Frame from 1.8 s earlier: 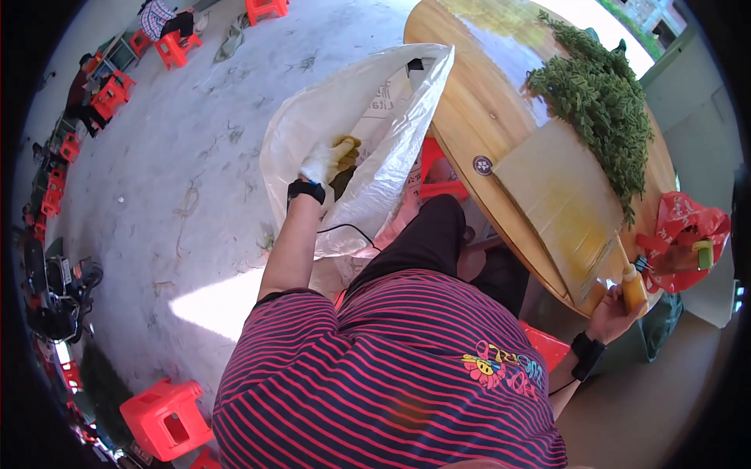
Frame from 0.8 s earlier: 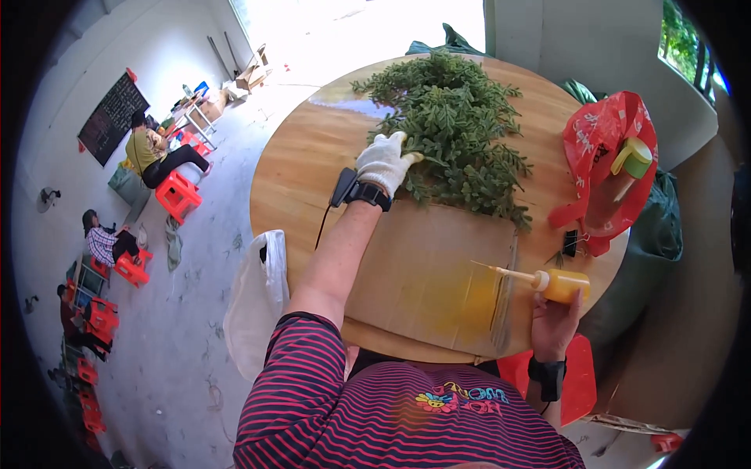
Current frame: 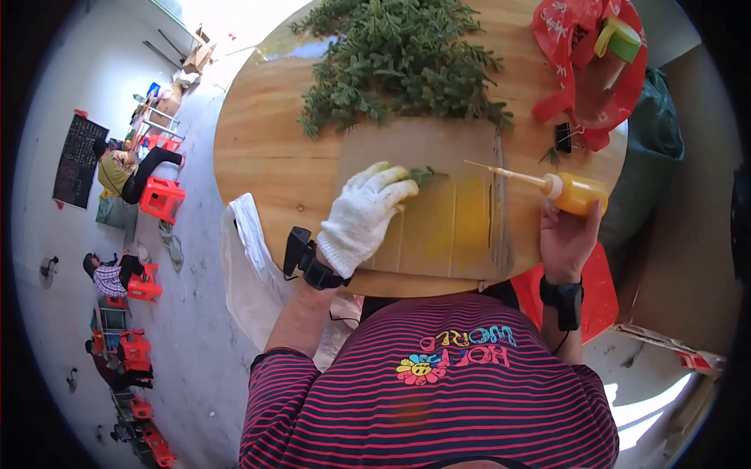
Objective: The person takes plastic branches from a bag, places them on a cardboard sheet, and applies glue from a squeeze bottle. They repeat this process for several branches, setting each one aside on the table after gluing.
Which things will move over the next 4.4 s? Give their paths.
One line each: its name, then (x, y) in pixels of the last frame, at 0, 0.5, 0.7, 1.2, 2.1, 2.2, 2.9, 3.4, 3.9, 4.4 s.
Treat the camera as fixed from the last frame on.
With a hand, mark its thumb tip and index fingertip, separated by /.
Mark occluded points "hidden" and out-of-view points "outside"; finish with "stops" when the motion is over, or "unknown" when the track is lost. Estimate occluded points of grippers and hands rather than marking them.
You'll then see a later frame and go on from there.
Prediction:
yellow squeeze bottle: (574, 193) (580, 198) (584, 196) (588, 203) (560, 203) (560, 202) (547, 196) (555, 195) (573, 196) (591, 194)
green plastic sprig: (424, 176) (406, 211) (406, 208) (426, 214) (429, 209) (431, 208) stops
left hand: (398, 201)/(412, 188) (388, 205)/(380, 180) (389, 214)/(386, 186) (399, 192)/(407, 176) (420, 228)/(420, 191) stops
right hand: (598, 202)/(581, 184) (605, 201)/(591, 184) (609, 202)/(595, 184) (617, 207)/(602, 190) (584, 207)/(574, 185) (583, 206)/(574, 184) (564, 198)/(562, 173) (567, 191)/(569, 172) (585, 193)/(586, 175) (604, 191)/(601, 175)

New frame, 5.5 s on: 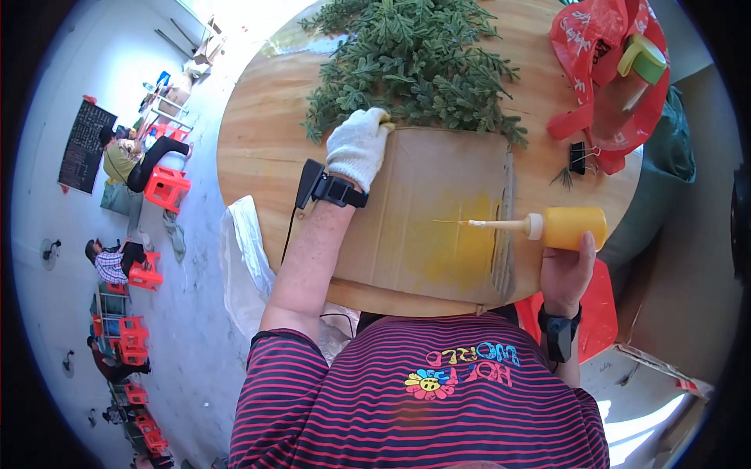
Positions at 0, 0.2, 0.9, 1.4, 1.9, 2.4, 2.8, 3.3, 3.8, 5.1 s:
yellow squeeze bottle: (568, 227) (571, 227) (584, 224) (571, 217) (557, 216) (563, 220) (571, 224) (588, 235) (601, 242) (571, 231)
green plastic sprig: hidden (369, 113) (434, 211) (440, 213) (440, 213) (443, 214) (444, 214) (445, 216) (441, 215) hidden
left hand: (391, 128)/(381, 118) (359, 126)/(359, 116) (402, 221)/(404, 193) (425, 226)/(423, 198) (427, 229)/(426, 201) (428, 228)/(425, 205) unknown
right hand: (590, 236)/(582, 214) (593, 237)/(585, 216) (606, 233)/(594, 209) (593, 223)/(584, 198) (573, 219)/(574, 196) (578, 219)/(579, 200) (587, 223)/(586, 206) (603, 235)/(605, 218) (614, 243)/(614, 227) (591, 240)/(584, 217)

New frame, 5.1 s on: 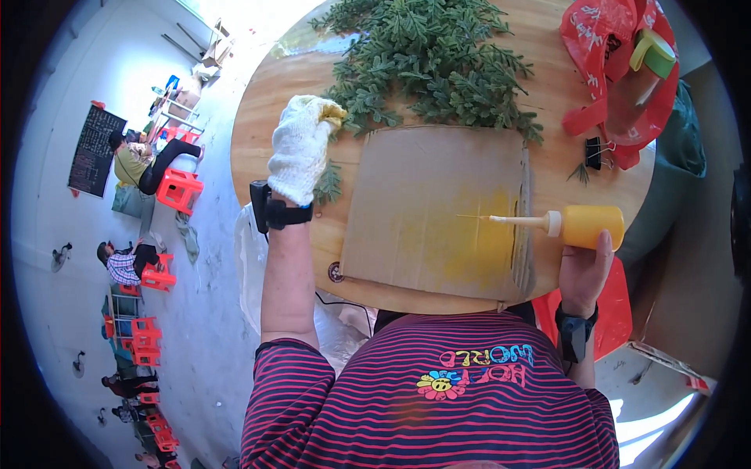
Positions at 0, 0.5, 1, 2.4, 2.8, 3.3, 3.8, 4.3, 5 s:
yellow squeeze bottle: (587, 226) (597, 222) (600, 223) (587, 204) (579, 206) (580, 204) (587, 198) (584, 203) (599, 217)
green plastic sprig: (350, 121) (446, 205) (454, 188) (462, 205) stops
left hand: (333, 122)/(336, 112) (458, 183)/(468, 169) (439, 209)/(440, 192) (451, 220)/(448, 194) stops
right hand: (606, 235)/(599, 212) (619, 231)/(607, 208) (622, 232)/(609, 209) (606, 209)/(600, 187) (594, 209)/(594, 185) (596, 202)/(594, 185) (600, 194)/(600, 179) (603, 198)/(600, 183) (615, 215)/(611, 205)

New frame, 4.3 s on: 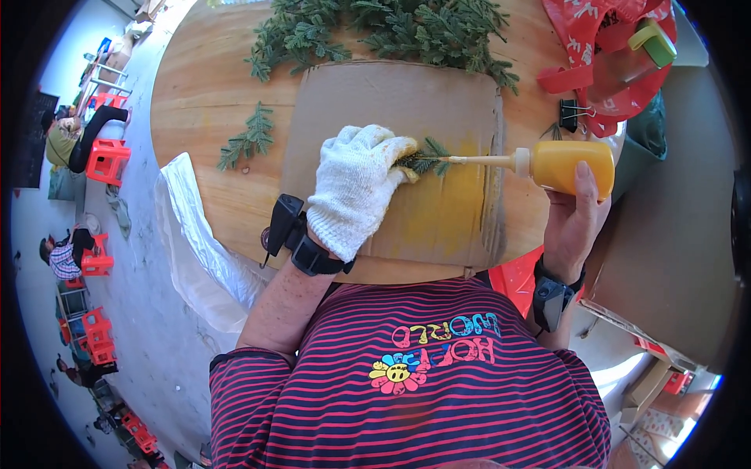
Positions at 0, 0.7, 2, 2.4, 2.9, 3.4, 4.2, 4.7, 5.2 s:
yellow squeeze bottle: (566, 168) (576, 184) (561, 185) (559, 185) (570, 186) (574, 186) (572, 187) (578, 185) (572, 159)
green plastic sprig: hidden hidden (269, 55) (249, 60) (377, 105) (424, 163) (433, 166) stops
left hand: (406, 174)/(410, 146) (400, 173)/(405, 148) (266, 75)/(253, 71) (238, 76)/(229, 71) (329, 112)/(330, 96) (381, 172)/(382, 149) (418, 177)/(420, 152) (423, 185)/(423, 151) (425, 190)/(430, 155)
right hand: (589, 166)/(583, 149) (596, 184)/(588, 172) (582, 196)/(572, 174) (578, 196)/(571, 175) (591, 198)/(579, 175) (597, 197)/(584, 174) (596, 198)/(582, 175) (598, 194)/(591, 169) (592, 166)/(585, 136)

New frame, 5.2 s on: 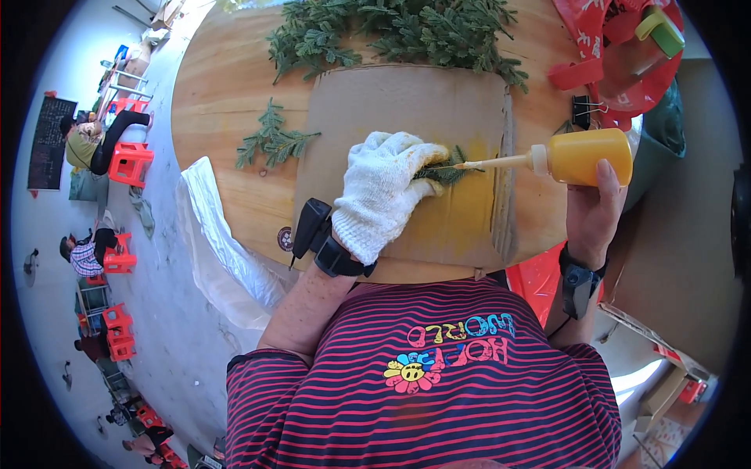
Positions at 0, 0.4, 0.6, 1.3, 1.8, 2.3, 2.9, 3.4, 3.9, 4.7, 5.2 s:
yellow squeeze bottle: (584, 157) (576, 145) (576, 144) (589, 155) (603, 177) (606, 171) (582, 155) (581, 155) (613, 176) (586, 180) (581, 184)
right hand: (604, 164)/(596, 133) (595, 149)/(586, 122) (594, 144)/(584, 123) (607, 149)/(598, 137) (620, 175)/(612, 163) (629, 173)/(618, 153) (600, 154)/(591, 135) (599, 152)/(591, 138) (635, 181)/(621, 162) (609, 191)/(600, 170) (602, 198)/(595, 174)

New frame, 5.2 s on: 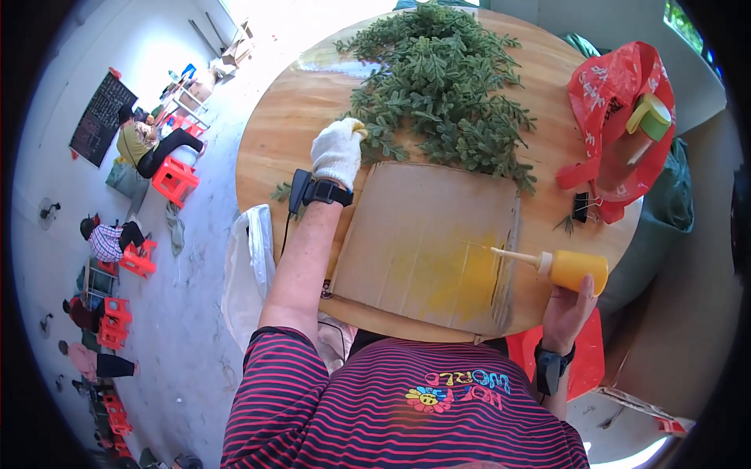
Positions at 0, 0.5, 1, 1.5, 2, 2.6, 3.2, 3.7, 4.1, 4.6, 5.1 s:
yellow squeeze bottle: (575, 270) (583, 272) (588, 272) (582, 251) (567, 242) (562, 240) (581, 255) (590, 267) (600, 272) (579, 261) (577, 265)
green plastic sprig: (383, 143) (405, 147) (446, 226) (456, 235) (455, 239) (457, 239) (459, 240) (460, 240) (458, 241) hidden hidden
left hand: (362, 131)/(356, 127) (374, 155)/(374, 142) (416, 229)/(417, 210) (442, 247)/(444, 221) (445, 253)/(446, 224) unknown
right hand: (592, 280)/(588, 260) (597, 281)/(594, 260) (607, 277)/(599, 259) (601, 255)/(595, 233) (581, 243)/(583, 222) (576, 236)/(578, 221) (594, 252)/(594, 239) (604, 266)/(604, 254) (612, 272)/(610, 259) (598, 266)/(588, 252) (593, 274)/(587, 255)

